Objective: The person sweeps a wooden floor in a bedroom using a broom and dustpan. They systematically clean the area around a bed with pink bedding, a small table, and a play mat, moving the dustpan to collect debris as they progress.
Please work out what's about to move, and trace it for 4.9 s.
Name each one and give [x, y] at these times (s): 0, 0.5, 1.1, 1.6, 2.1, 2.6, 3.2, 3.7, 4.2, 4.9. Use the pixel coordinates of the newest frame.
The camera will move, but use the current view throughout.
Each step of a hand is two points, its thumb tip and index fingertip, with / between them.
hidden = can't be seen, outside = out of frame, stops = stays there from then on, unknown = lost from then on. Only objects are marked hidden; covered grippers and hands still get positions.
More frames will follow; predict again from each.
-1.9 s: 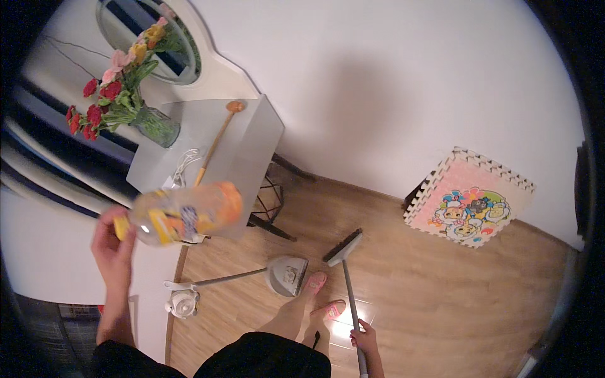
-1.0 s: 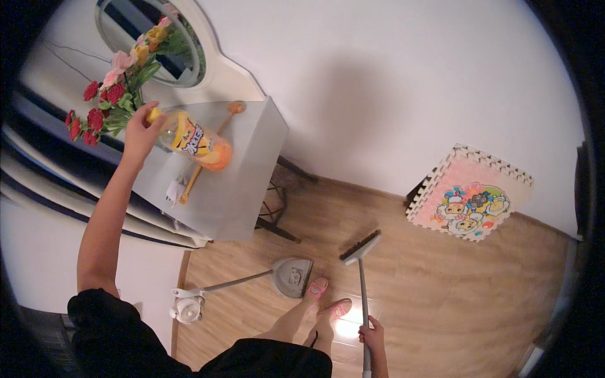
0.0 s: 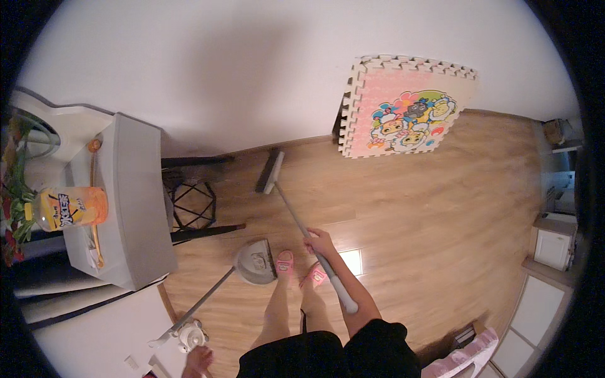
gray long-handled broom: [299, 223] [304, 220] [352, 265] [357, 269] [352, 327] [348, 327] [369, 348] [366, 369] [334, 362] [335, 364]
gray long-handled dustpan: [252, 263] [249, 262] [249, 260] [255, 265] [288, 260] [309, 253] [327, 283] [339, 305] [341, 297] [338, 292]
left hand: [202, 350]/[204, 347] [190, 325]/[179, 318] [215, 321]/[211, 319] [212, 323]/[207, 323] [245, 326]/[234, 323] [278, 335]/[273, 336] [334, 364]/[330, 362] [361, 376]/[356, 371] [368, 368]/[360, 367] [361, 367]/[355, 365]
right hand: [299, 241]/[300, 230] [309, 239]/[310, 229] [349, 293]/[352, 285] [350, 290]/[356, 280] [343, 339]/[347, 332] [335, 344]/[340, 336] [351, 363]/[354, 357] outside [319, 372]/[327, 366] outside/[326, 373]

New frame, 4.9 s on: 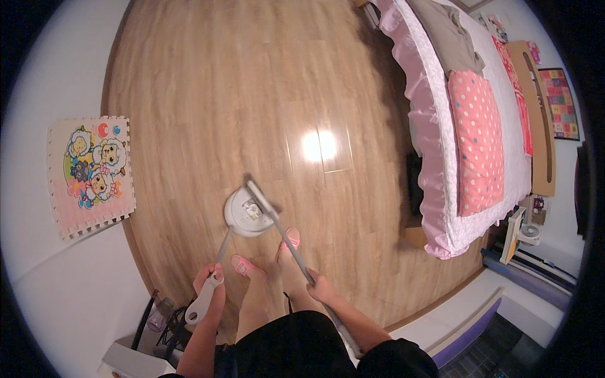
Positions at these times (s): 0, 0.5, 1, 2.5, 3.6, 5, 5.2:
gray long-handled broom: [294, 252] [288, 257] [285, 259] [230, 95] [171, 90] [235, 21] [249, 14]
gray long-handled dustpan: [247, 214] [245, 213] [193, 230] [147, 196] [152, 183] [207, 47] [210, 49]
left hand: [219, 266]/[218, 271] [205, 272]/[206, 274] [121, 332]/[123, 334] [81, 289]/[85, 289] [80, 253]/[84, 253] [141, 15]/[139, 16] [147, 16]/[146, 16]
right hand: [310, 283]/[309, 265] [303, 281]/[301, 264] [316, 282]/[311, 270] [250, 105]/[248, 100] [175, 91]/[179, 92] [227, 23]/[231, 28] [242, 20]/[252, 25]

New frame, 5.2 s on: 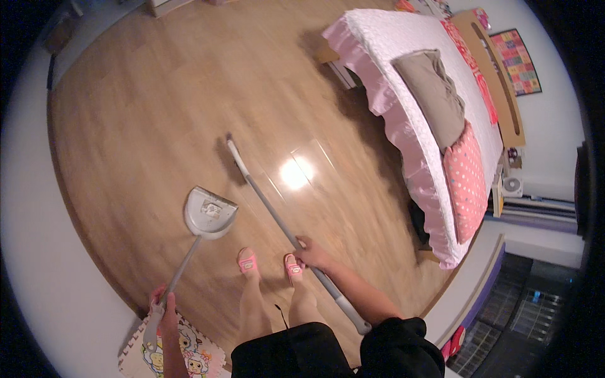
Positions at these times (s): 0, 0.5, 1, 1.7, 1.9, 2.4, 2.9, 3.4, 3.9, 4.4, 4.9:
gray long-handled broom: [281, 223] [371, 262] [410, 273] [400, 225] [383, 219] [354, 190] [331, 175] [356, 177] [391, 148] [405, 139] [398, 162]
left hand: [167, 294]/[162, 291] [324, 312]/[324, 313] [406, 289]/[405, 291] [393, 269]/[390, 265] [383, 281]/[377, 275] [340, 255]/[336, 248] [300, 223]/[295, 219] [335, 216]/[333, 211] [313, 214]/[313, 213] [294, 235]/[294, 234] [301, 224]/[302, 223]
right hand: [295, 252]/[295, 239] [362, 279]/[362, 278] [400, 277]/[398, 278] [392, 236]/[390, 234] [378, 239]/[375, 236] [395, 168]/[393, 165] [370, 184]/[366, 184] [354, 178]/[351, 182] [390, 154]/[391, 157] [405, 145]/[404, 148] [409, 181]/[410, 183]

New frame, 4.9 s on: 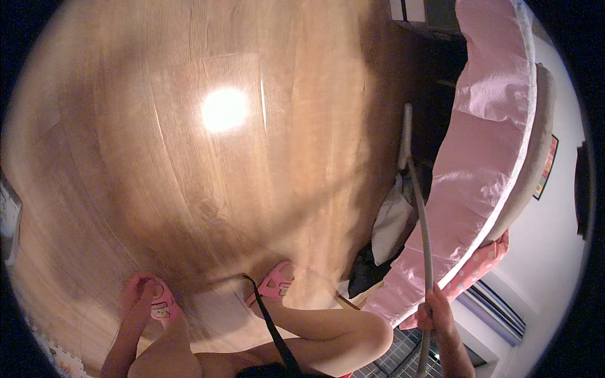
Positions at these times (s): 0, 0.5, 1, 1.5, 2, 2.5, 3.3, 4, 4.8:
gray long-handled broom: [424, 227] [404, 182] [426, 141] [429, 196] [412, 221] [441, 189] [422, 205] [434, 86] [437, 110]
left hand: [150, 283]/[152, 279] [133, 287]/[135, 282] [133, 299]/[133, 297] [141, 291]/[142, 288] [142, 282]/[144, 278] [142, 275]/[144, 270] [160, 275]/[162, 271] [147, 284]/[150, 280] [159, 280]/[161, 275]
right hand: [429, 288]/[424, 285] [394, 209]/[389, 215] [419, 153]/[415, 155] [422, 235]/[420, 241] [409, 259]/[403, 267] [443, 219]/[440, 208] [411, 316]/[425, 288] [435, 177]/[441, 151] [434, 209]/[443, 184]

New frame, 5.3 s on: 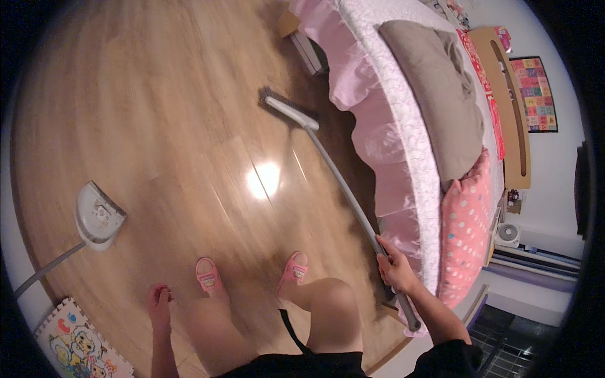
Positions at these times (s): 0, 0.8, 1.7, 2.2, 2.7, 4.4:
gray long-handled broom: [351, 199] [321, 214] [143, 189] [163, 182] [129, 202] [70, 247]
gray long-handled dustpan: [98, 218] [98, 218] [98, 218] [98, 218] [92, 223] [79, 209]
left hand: [166, 291]/[166, 286] [268, 298]/[274, 299] [95, 318]/[95, 324] [103, 361]/[101, 341] unknown
right hand: [380, 258]/[379, 240] [281, 246]/[296, 245] [148, 252]/[156, 236] [160, 214]/[173, 205] [132, 232]/[142, 213] [73, 278]/[81, 254]

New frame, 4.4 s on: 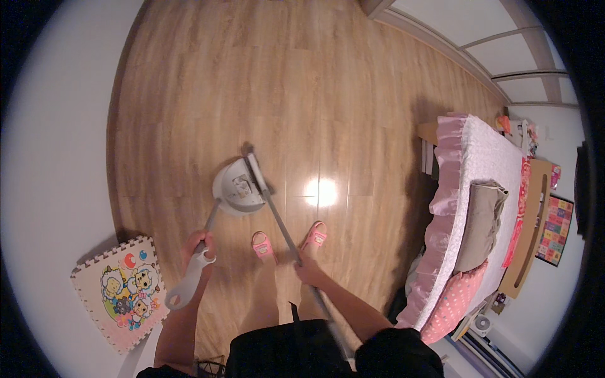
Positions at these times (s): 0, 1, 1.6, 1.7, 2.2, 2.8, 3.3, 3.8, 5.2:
gray long-handled broom: [290, 243] [269, 257] [317, 155] [325, 139] [309, 123] [122, 142] [121, 149] [177, 93] [335, 71]
gray long-handled dustpan: [236, 189] [177, 202] [145, 205] [144, 207] [155, 205] [147, 204] [158, 203] [142, 178] [209, 80]
left hand: [209, 237]/[208, 241] [91, 321]/[98, 325] [96, 340]/[102, 340] [102, 345]/[107, 343] [109, 336]/[116, 337] [98, 303]/[102, 302] [105, 308]/[109, 303] [74, 259]/[77, 259] [108, 67]/[111, 71]
right hand: [295, 266]/[300, 250] [282, 278]/[276, 260] [331, 168]/[324, 160] [341, 152]/[333, 144] [317, 132]/[313, 127] [122, 149]/[126, 144] [119, 154]/[120, 155] [180, 99]/[185, 95] [346, 78]/[337, 76]

